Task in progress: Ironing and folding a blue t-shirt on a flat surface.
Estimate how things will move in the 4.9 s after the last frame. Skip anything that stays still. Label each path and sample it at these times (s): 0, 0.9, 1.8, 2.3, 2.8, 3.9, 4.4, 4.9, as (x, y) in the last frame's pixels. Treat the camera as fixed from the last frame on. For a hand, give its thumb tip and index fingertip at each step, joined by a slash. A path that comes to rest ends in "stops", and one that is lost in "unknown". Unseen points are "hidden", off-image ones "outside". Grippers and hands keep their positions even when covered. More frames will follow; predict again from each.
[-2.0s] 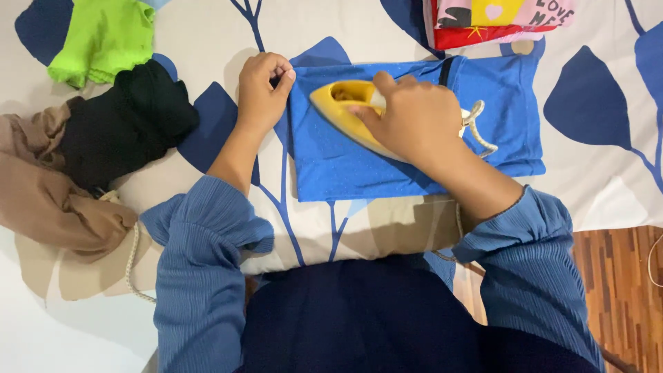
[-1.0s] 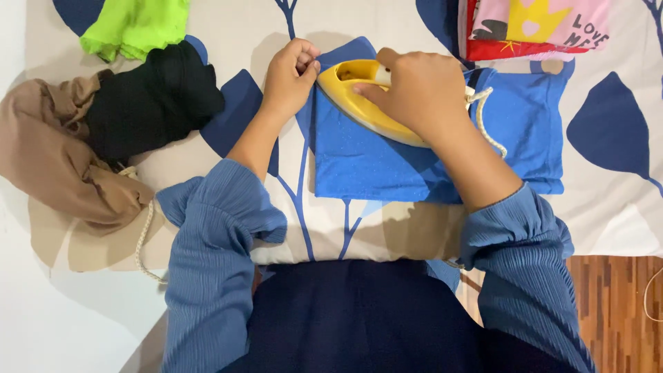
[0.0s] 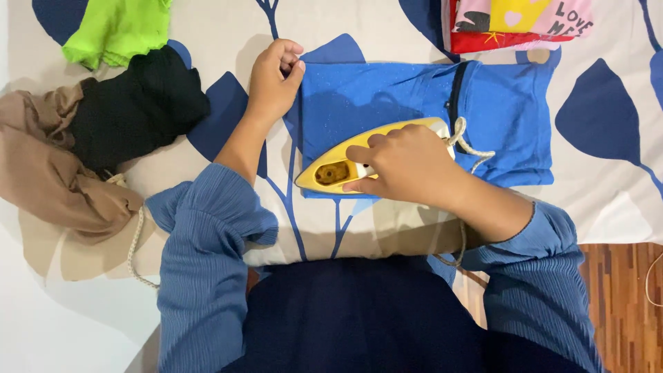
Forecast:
yellow and white iron: (375, 161) (397, 164) (611, 123) (613, 114) stops
blue t-shirt: (425, 126) (425, 126) (433, 132) (429, 127) (373, 132) (390, 126) stops
left hand: (302, 62)/(300, 51) (310, 78)/(304, 67) (327, 142)/(314, 84) (322, 139)/(326, 82) (334, 135)/(333, 63) (385, 144)/(386, 90) (375, 125)/(363, 68) (374, 125)/(353, 63)
right hand: (347, 189)/(358, 157) (374, 194)/(378, 159) (594, 97)/(643, 93) (604, 80)/(657, 76) (432, 92)/(406, 105) (401, 111)/(425, 65) (383, 113)/(405, 71) (407, 95)/(449, 56)

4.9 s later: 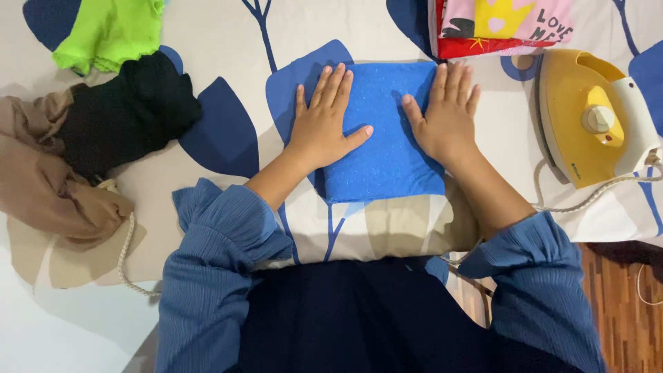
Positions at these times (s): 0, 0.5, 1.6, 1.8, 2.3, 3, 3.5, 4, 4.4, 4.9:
left hand: (369, 133)/(347, 73) (368, 132)/(349, 72) (370, 136)/(350, 75) (368, 139)/(351, 77) (365, 141)/(356, 79) (370, 206)/(382, 120) (372, 156)/(357, 91) (368, 143)/(349, 82) stops
right hand: (401, 103)/(441, 66) (358, 151)/(370, 105) (397, 110)/(435, 66) (361, 157)/(374, 101) (347, 188)/(356, 118) (366, 160)/(381, 98) (372, 138)/(391, 88) (395, 115)/(433, 71) (581, 87)/(617, 77) (584, 102)/(613, 100)

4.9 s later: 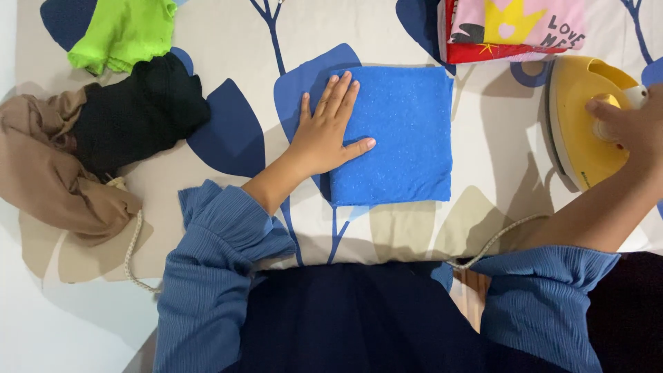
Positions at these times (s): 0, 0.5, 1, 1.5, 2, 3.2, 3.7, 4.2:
yellow and white iron: (605, 124) (595, 140) (408, 123) (393, 116) (390, 140) (394, 167) (387, 144) (400, 113)
left hand: (372, 144)/(356, 84) (366, 129)/(353, 80) (320, 78)/(323, 70) (318, 77)/(321, 66) (333, 93)/(328, 72) (334, 94)/(329, 75) (330, 90)/(327, 72) (329, 85)/(326, 68)
right hand: (592, 109)/(621, 107) (595, 119)/(607, 121) (395, 125)/(427, 89) (371, 111)/(400, 86) (374, 159)/(386, 122) (383, 194)/(396, 165) (361, 143)/(391, 119) (375, 95)/(410, 78)

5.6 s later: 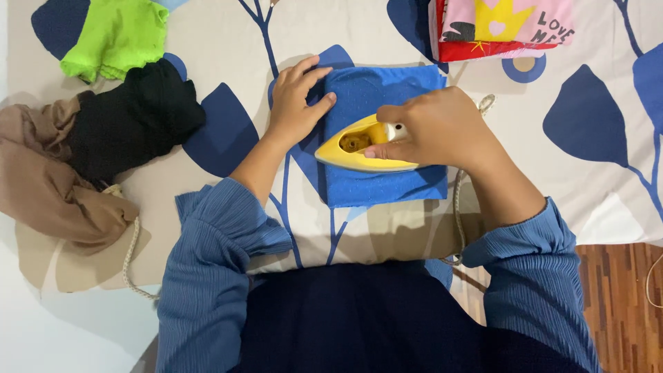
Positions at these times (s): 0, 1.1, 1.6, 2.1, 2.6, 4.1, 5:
yellow and white iron: (392, 139) (394, 164) (386, 143) (391, 109) (416, 105) (378, 164) (378, 165)
left hand: (334, 98)/(330, 71) (334, 99)/(329, 74) (333, 97)/(328, 75) (325, 90)/(324, 65) (336, 109)/(319, 59) (331, 102)/(323, 69) (331, 103)/(323, 69)
right hand: (368, 160)/(387, 126) (380, 203)/(385, 165) (359, 151)/(389, 119) (363, 94)/(404, 75) (394, 89)/(427, 62) (364, 212)/(368, 178) (364, 210)/(370, 175)

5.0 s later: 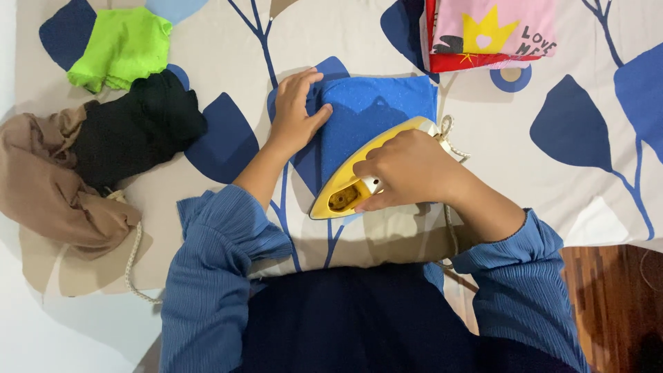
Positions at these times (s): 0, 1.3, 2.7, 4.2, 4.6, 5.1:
yellow and white iron: (375, 169) (370, 164) (376, 166) (373, 163) (371, 161) (378, 155)
right hand: (361, 213)/(367, 179) (340, 183)/(361, 151) (346, 190)/(367, 157) (349, 191)/(361, 156) (340, 179)/(362, 145) (346, 169)/(373, 136)

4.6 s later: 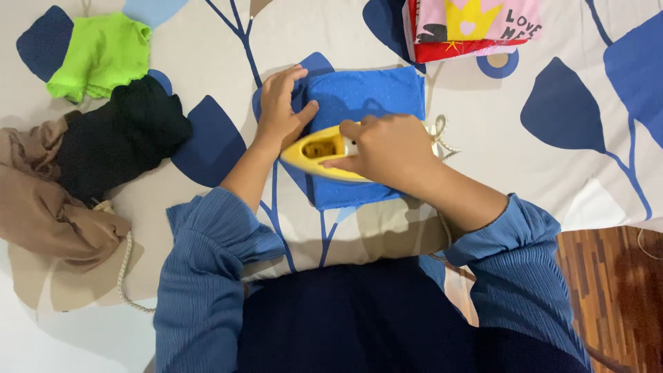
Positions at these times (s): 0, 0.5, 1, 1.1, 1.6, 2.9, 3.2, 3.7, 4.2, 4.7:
yellow and white iron: (357, 151) (363, 146) (382, 107) (384, 104) (388, 109) (357, 159) (356, 161) (355, 166) (372, 162) (494, 106)
left hand: (314, 104)/(304, 70) (311, 101)/(309, 73) (321, 105)/(306, 68) (327, 115)/(307, 67) (320, 103)/(309, 68) (319, 104)/(313, 73) (318, 105)/(314, 74) (318, 105)/(315, 75) (319, 104)/(315, 73) (325, 103)/(315, 69)
right hand: (327, 171)/(348, 136) (332, 161)/(359, 127) (353, 94)/(392, 74) (356, 90)/(396, 70) (363, 109)/(391, 72) (345, 199)/(346, 162) (347, 198)/(345, 164) (348, 203)/(349, 168) (375, 197)/(369, 161) (485, 110)/(508, 74)

